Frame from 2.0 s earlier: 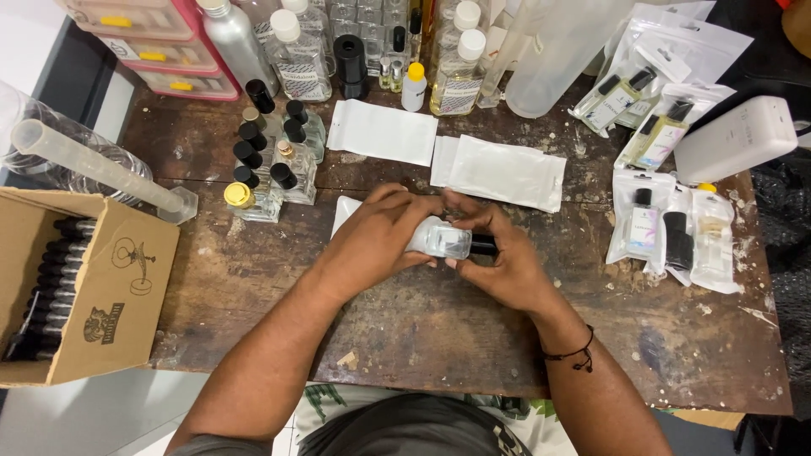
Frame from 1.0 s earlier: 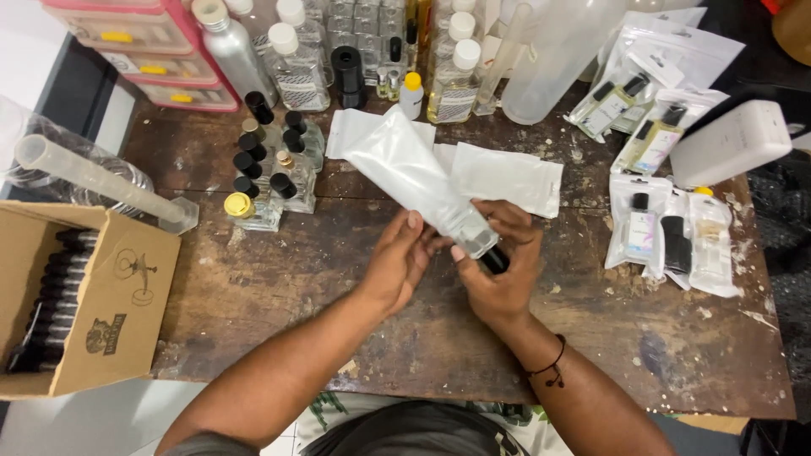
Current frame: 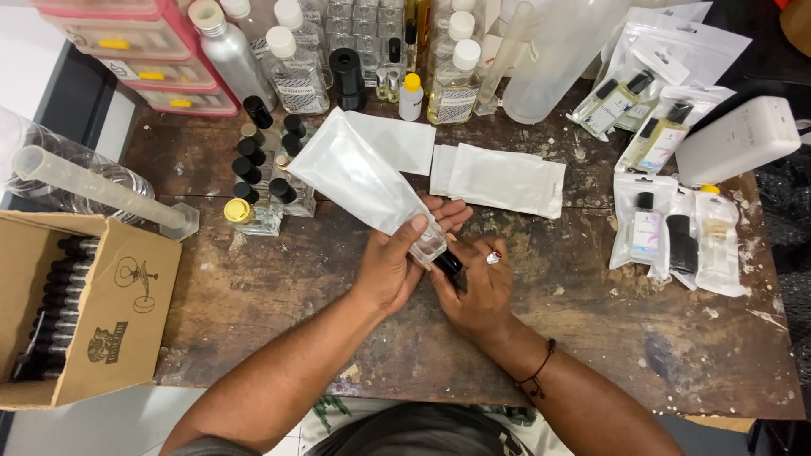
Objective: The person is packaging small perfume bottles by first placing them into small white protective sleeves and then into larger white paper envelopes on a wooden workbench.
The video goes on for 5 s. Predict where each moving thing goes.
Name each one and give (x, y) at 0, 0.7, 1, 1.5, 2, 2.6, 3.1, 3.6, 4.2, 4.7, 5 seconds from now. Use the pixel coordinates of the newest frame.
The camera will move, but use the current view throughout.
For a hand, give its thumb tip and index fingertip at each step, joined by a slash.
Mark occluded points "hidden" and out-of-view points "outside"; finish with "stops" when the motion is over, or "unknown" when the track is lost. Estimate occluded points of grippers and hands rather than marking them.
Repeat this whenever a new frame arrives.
clear glass perfume bottle with black cap: (432, 247) (450, 228) (431, 224) (453, 239) (456, 241) (456, 243) (458, 245) (459, 245) (465, 252) (469, 254) (460, 253)
white plastic sleeve pouch: (357, 175) (389, 155) (421, 130) (468, 134) (472, 135) (457, 141) (459, 142) (467, 141) (493, 141) (508, 158) (496, 168)
left hand: (427, 216)/(442, 197) (420, 214)/(436, 194) (412, 204)/(406, 182) (448, 257)/(432, 201) (444, 258)/(434, 210) (442, 262)/(432, 205) (446, 263)/(433, 208) (449, 264)/(437, 227) (452, 270)/(436, 217) (451, 276)/(443, 226) (450, 275)/(447, 218)
right hand: (429, 261)/(448, 244) (446, 246)/(473, 233) (429, 268)/(453, 235) (443, 285)/(489, 209) (455, 293)/(491, 219) (452, 296)/(489, 216) (453, 301)/(489, 219) (453, 300)/(490, 221) (528, 280)/(535, 196) (508, 231)/(504, 192) (503, 218)/(506, 198)

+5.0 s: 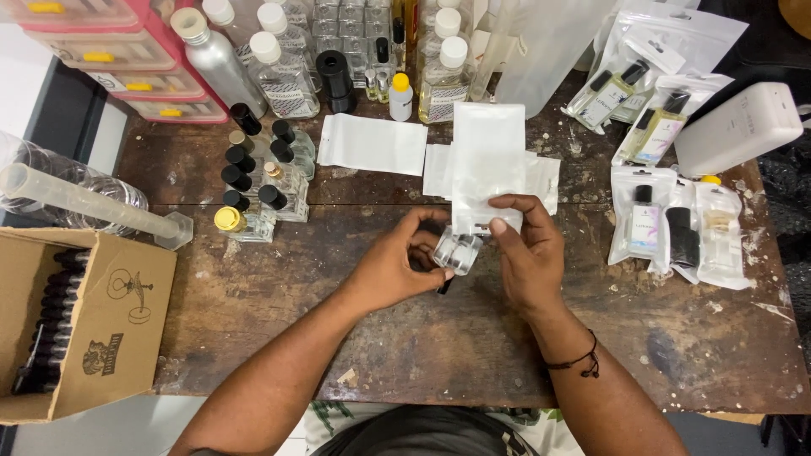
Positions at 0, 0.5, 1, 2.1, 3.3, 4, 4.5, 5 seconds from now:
clear glass perfume bottle with black cap: (455, 255) (461, 245) (446, 280) (433, 250) (434, 246) (440, 251) stops
white plastic sleeve pouch: (488, 167) (467, 184) (407, 209) (346, 183) (357, 190) (374, 194) (392, 182) (398, 174)
left hand: (445, 277)/(440, 219) (454, 273)/(440, 219) (399, 205)/(448, 201) (390, 212)/(402, 189) (423, 216)/(439, 209) (460, 237)/(448, 215) (451, 236)/(458, 219) (431, 236)/(425, 201)
right hand: (496, 218)/(499, 197) (438, 254)/(466, 173) (440, 301)/(426, 227) (422, 268)/(443, 231) (420, 264)/(447, 219) (428, 255)/(439, 208) (432, 263)/(450, 219) (434, 269)/(460, 215)

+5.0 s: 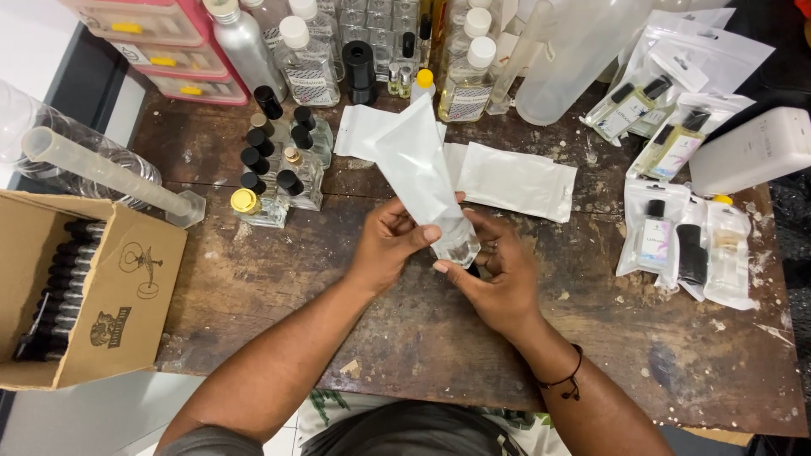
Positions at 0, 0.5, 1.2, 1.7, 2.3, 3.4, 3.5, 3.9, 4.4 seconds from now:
white plastic sleeve pouch: (417, 168) (409, 169) (467, 162) (467, 162) (455, 163) (441, 168) (441, 167) (449, 166) (448, 171)
left hand: (446, 232)/(441, 197) (447, 233)/(449, 216) (441, 224)/(443, 201) (445, 227)/(445, 217) (450, 248)/(440, 223) (445, 251)/(438, 221) (443, 251)/(437, 224) (450, 244)/(439, 220) (440, 224)/(430, 217)
right hand: (444, 266)/(475, 214) (446, 263)/(491, 218) (459, 251)/(495, 205) (471, 254)/(487, 208) (478, 251)/(477, 210) (479, 250)/(470, 213) (478, 251)/(469, 213) (484, 242)/(479, 207) (477, 243)/(488, 204)

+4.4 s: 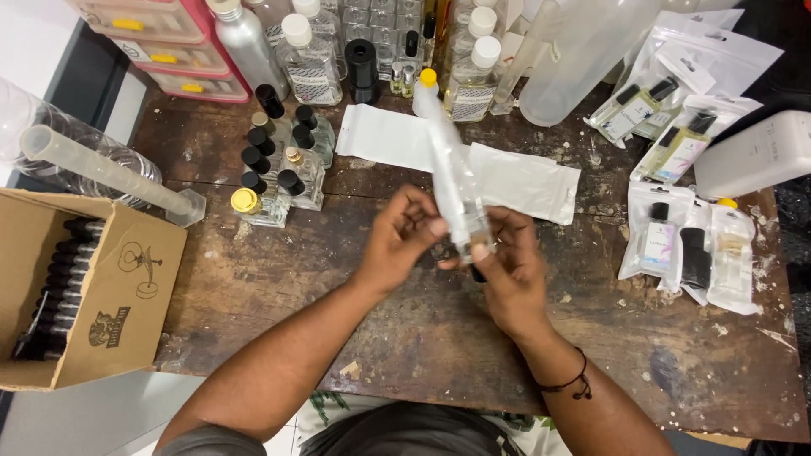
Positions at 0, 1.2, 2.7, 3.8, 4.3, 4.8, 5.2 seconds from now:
clear glass perfume bottle with black cap: (473, 243) (468, 238) (443, 227) (447, 232) stops
white plastic sleeve pouch: (451, 171) (410, 160) (428, 185) (457, 215) (460, 221) (462, 217) (464, 227)
left hand: (442, 225)/(432, 217) (452, 221)/(453, 203) (442, 248)/(436, 234) (443, 254)/(444, 218) (445, 257)/(437, 220) (440, 262)/(437, 218) (417, 238)/(422, 230)
right hand: (479, 244)/(491, 205) (449, 247)/(485, 226) (445, 261)/(481, 217) (483, 242)/(482, 220) (474, 243)/(480, 243) stops

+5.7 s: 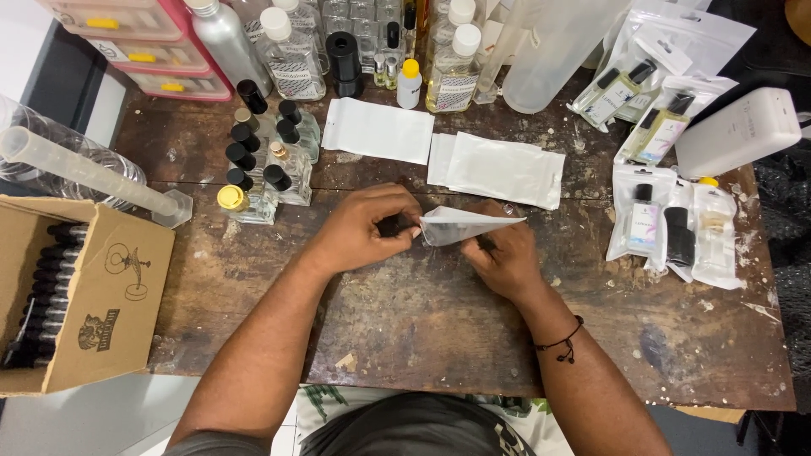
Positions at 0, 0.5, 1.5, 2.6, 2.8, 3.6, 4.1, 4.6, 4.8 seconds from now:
clear glass perfume bottle with black cap: (444, 232) (437, 226) (439, 227) (450, 218) (449, 217) (399, 230) (404, 232) (408, 232) (408, 240)
white plastic sleeve pouch: (463, 223) (451, 214) (454, 215) (394, 146) (398, 138) (360, 145) (370, 149) (373, 142) (394, 152)
left hand: (412, 228)/(417, 223) (411, 227)/(410, 226) (412, 225)/(407, 228) (433, 207)/(429, 197) (425, 205)/(420, 170) (402, 182)/(409, 159) (410, 189)/(420, 178) (416, 202)/(426, 193) (418, 202)/(435, 207)
right hand: (467, 229)/(461, 225) (470, 233)/(470, 229) (464, 230)/(463, 226) (441, 228)/(457, 204) (436, 226)/(453, 205) (407, 268)/(418, 218) (412, 268)/(426, 230) (412, 262)/(442, 224) (399, 274)/(433, 207)

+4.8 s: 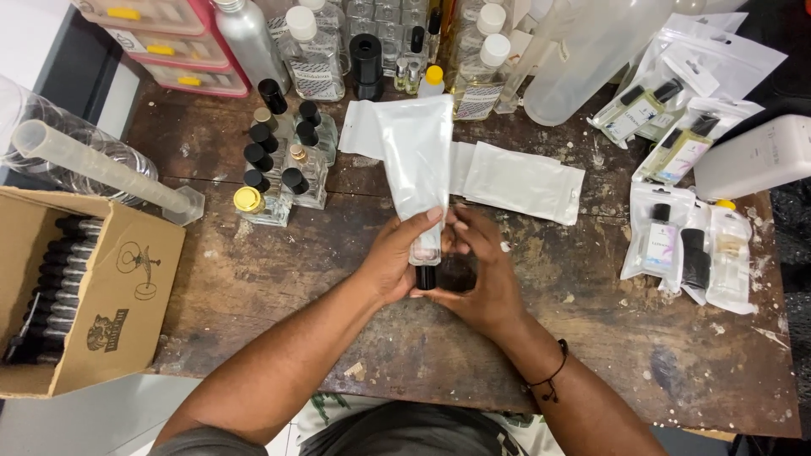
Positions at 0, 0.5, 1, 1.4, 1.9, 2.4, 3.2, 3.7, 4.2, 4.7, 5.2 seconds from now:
clear glass perfume bottle with black cap: (426, 251) (438, 259) (430, 232) (440, 243) (436, 249) (437, 244) (444, 234) (428, 245) (449, 226) (461, 223) (458, 226)
white plastic sleeve pouch: (417, 161) (445, 169) (367, 158) (397, 165) (386, 173) (394, 165) (419, 155) (389, 162) (446, 141) (476, 132) (473, 136)
left hand: (439, 214)/(455, 219) (449, 221)/(466, 253) (408, 200)/(450, 193) (436, 210)/(468, 208) (459, 227)/(448, 176) (432, 201)/(450, 173) (464, 228)/(467, 193) (425, 197)/(433, 162) (465, 210)/(466, 198) (436, 199)/(438, 197) (434, 206)/(436, 211)
right hand: (414, 284)/(455, 219) (429, 293)/(458, 215) (439, 266)/(458, 236) (438, 266)/(441, 231) (438, 266)/(437, 231) (440, 263)/(440, 229) (446, 254)/(446, 223) (432, 264)/(429, 240) (447, 245)/(451, 219) (462, 242)/(486, 200) (460, 246)/(463, 209)

